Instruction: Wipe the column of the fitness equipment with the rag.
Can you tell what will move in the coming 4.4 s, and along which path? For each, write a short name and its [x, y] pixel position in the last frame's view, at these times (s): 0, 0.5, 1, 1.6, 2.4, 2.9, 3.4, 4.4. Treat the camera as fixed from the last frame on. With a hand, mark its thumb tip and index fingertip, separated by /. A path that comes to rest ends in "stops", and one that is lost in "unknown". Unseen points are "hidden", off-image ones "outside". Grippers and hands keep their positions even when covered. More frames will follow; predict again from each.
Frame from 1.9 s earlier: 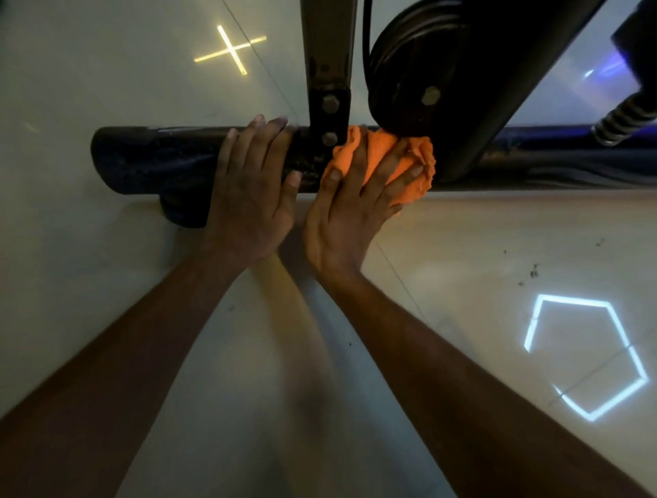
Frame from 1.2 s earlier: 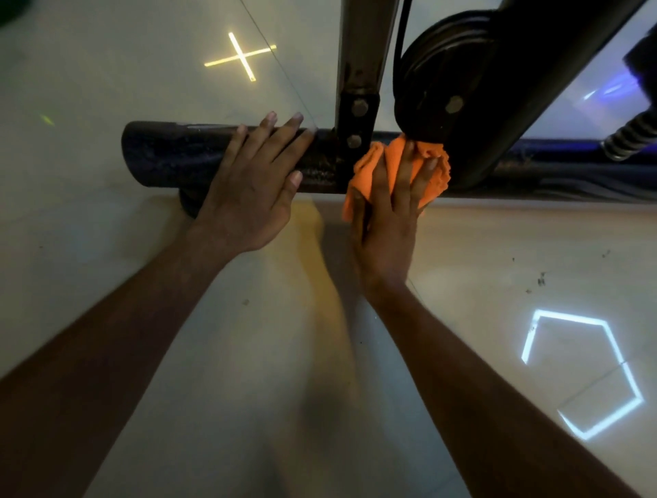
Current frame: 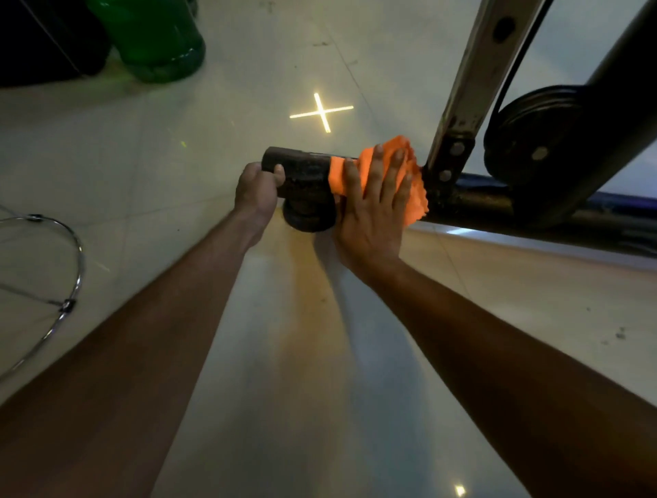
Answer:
orange rag: [382, 181] [356, 173] [337, 169] [307, 166] [383, 181] [392, 181] [589, 261] [628, 226]
left hand: [277, 168]/[279, 169] [227, 154]/[281, 168] [197, 146]/[272, 173] [189, 144]/[278, 172] [288, 173]/[266, 163] [343, 200]/[340, 161] [533, 248]/[544, 203] [559, 219]/[614, 178]
right hand: [337, 194]/[352, 161] [319, 184]/[323, 151] [302, 174]/[306, 144] [279, 185]/[274, 146] [363, 207]/[361, 168] [381, 209]/[372, 171] [590, 253]/[593, 220] [584, 239]/[617, 200]

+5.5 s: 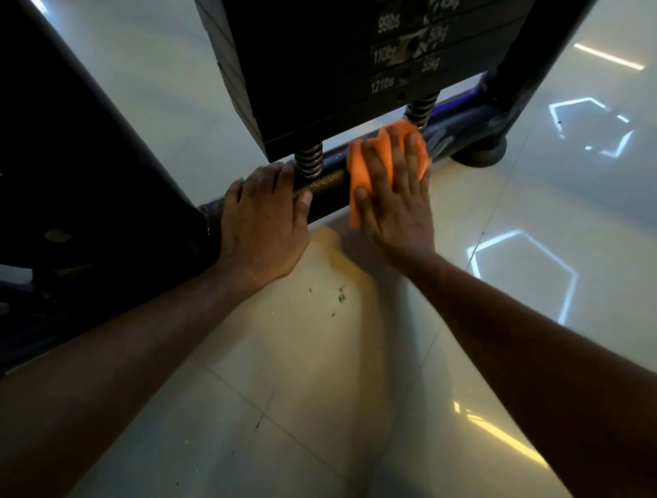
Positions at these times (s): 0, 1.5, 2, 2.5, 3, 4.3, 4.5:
orange rag: [387, 164] [451, 135] [482, 111] [468, 121] [481, 107] hidden hidden
left hand: [303, 193]/[287, 161] [407, 154]/[387, 114] [414, 156]/[391, 117] stops
right hand: [360, 187]/[378, 140] [420, 148]/[447, 107] [463, 123]/[472, 80] [442, 148]/[451, 103] [460, 123]/[468, 82] unknown

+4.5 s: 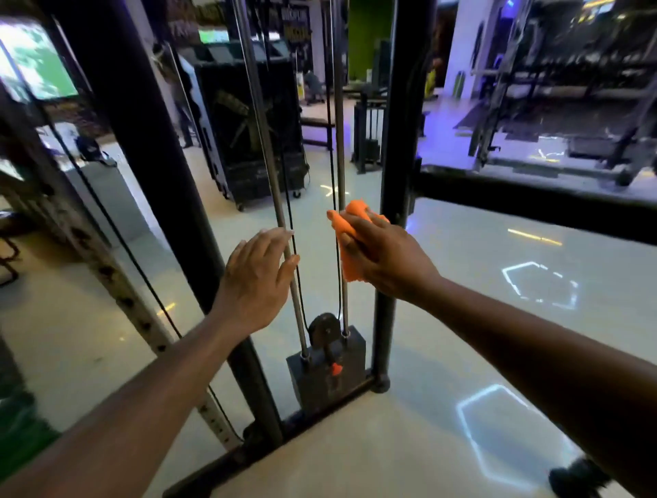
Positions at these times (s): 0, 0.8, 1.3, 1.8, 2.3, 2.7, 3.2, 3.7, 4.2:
orange rag: [356, 234] outside outside outside outside outside outside outside outside
left hand: [295, 256]/[291, 233] outside unknown

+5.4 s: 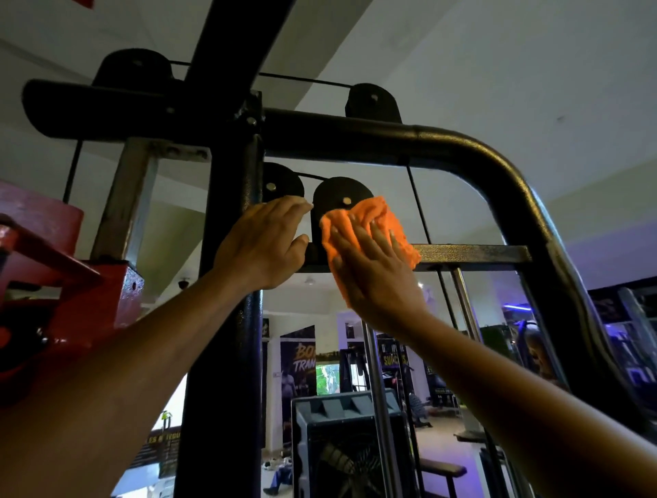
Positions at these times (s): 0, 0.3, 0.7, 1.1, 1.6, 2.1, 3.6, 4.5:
orange rag: [366, 240] [414, 243] [451, 234] [468, 258] [518, 248] [522, 249] [575, 233] [551, 233]
left hand: [306, 234]/[309, 200] [321, 248]/[331, 214] [367, 268]/[373, 236] [401, 265]/[398, 237] [442, 268]/[436, 234] [459, 266]/[457, 235] [529, 190]/[522, 209] [517, 185]/[526, 204]
right hand: [338, 262]/[337, 225] [377, 251]/[389, 217] [441, 245]/[446, 206] [438, 261]/[441, 228] [498, 252]/[502, 223] [490, 254]/[486, 226] [553, 237]/[559, 211] [544, 233]/[552, 201]

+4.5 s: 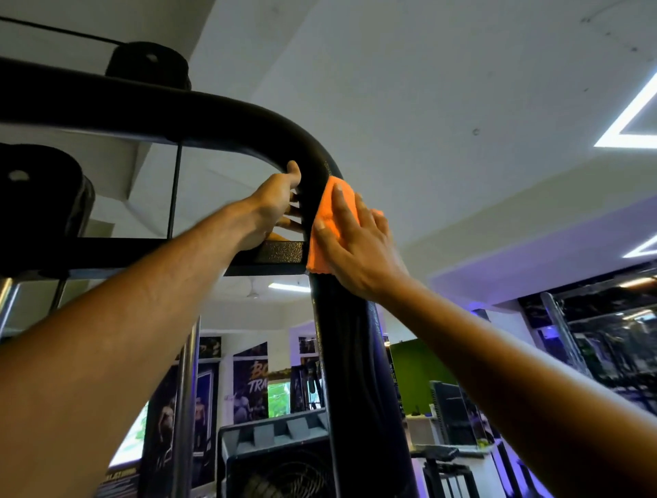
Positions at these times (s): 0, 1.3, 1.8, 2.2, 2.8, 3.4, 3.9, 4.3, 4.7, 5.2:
orange rag: [339, 224] [327, 222] [333, 272] [337, 315] [342, 340] [353, 414] [362, 465] outside outside outside
left hand: [297, 163]/[321, 190] [284, 152]/[306, 200] [311, 195]/[330, 210] [300, 255]/[311, 288] [299, 288]/[322, 297] [312, 356]/[335, 343] [318, 380]/[339, 364] [343, 436]/[343, 393] [346, 458]/[345, 409] outside
right hand: [321, 223]/[342, 184] [314, 217]/[332, 182] [321, 274]/[341, 228] [322, 317]/[343, 262] [323, 355]/[339, 292] [334, 426]/[354, 361] [346, 466]/[370, 396] outside outside outside

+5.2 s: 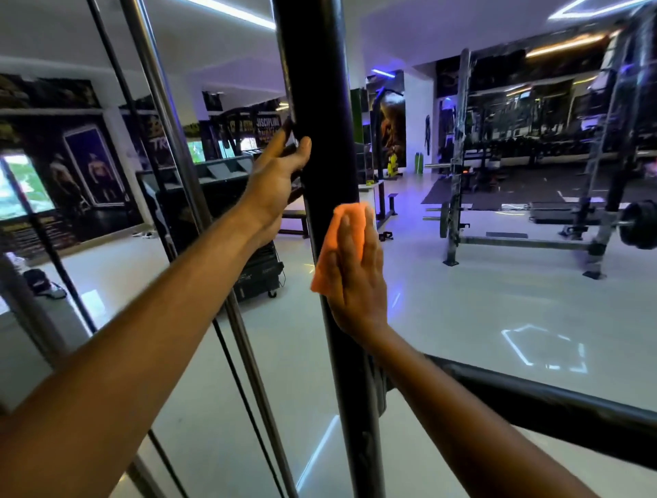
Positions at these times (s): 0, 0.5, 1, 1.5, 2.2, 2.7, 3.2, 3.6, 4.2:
orange rag: [342, 244] [345, 246] [349, 255] [357, 284] [359, 329] [364, 342] [373, 361] [377, 408] [375, 405]
left hand: [310, 144]/[308, 127] [319, 195]/[316, 177] [321, 224]/[319, 204] [322, 255]/[321, 238] [328, 289]/[325, 273] [333, 321]/[326, 310] [338, 341]/[329, 329] [340, 361]/[335, 349] [340, 378]/[335, 369]
right hand: [331, 254]/[352, 213] [329, 263]/[349, 224] [331, 277]/[348, 238] [341, 308]/[355, 272] [341, 358]/[368, 313] [348, 365]/[372, 326] [353, 385]/[374, 347] [363, 442]/[374, 399] [357, 433]/[367, 398]

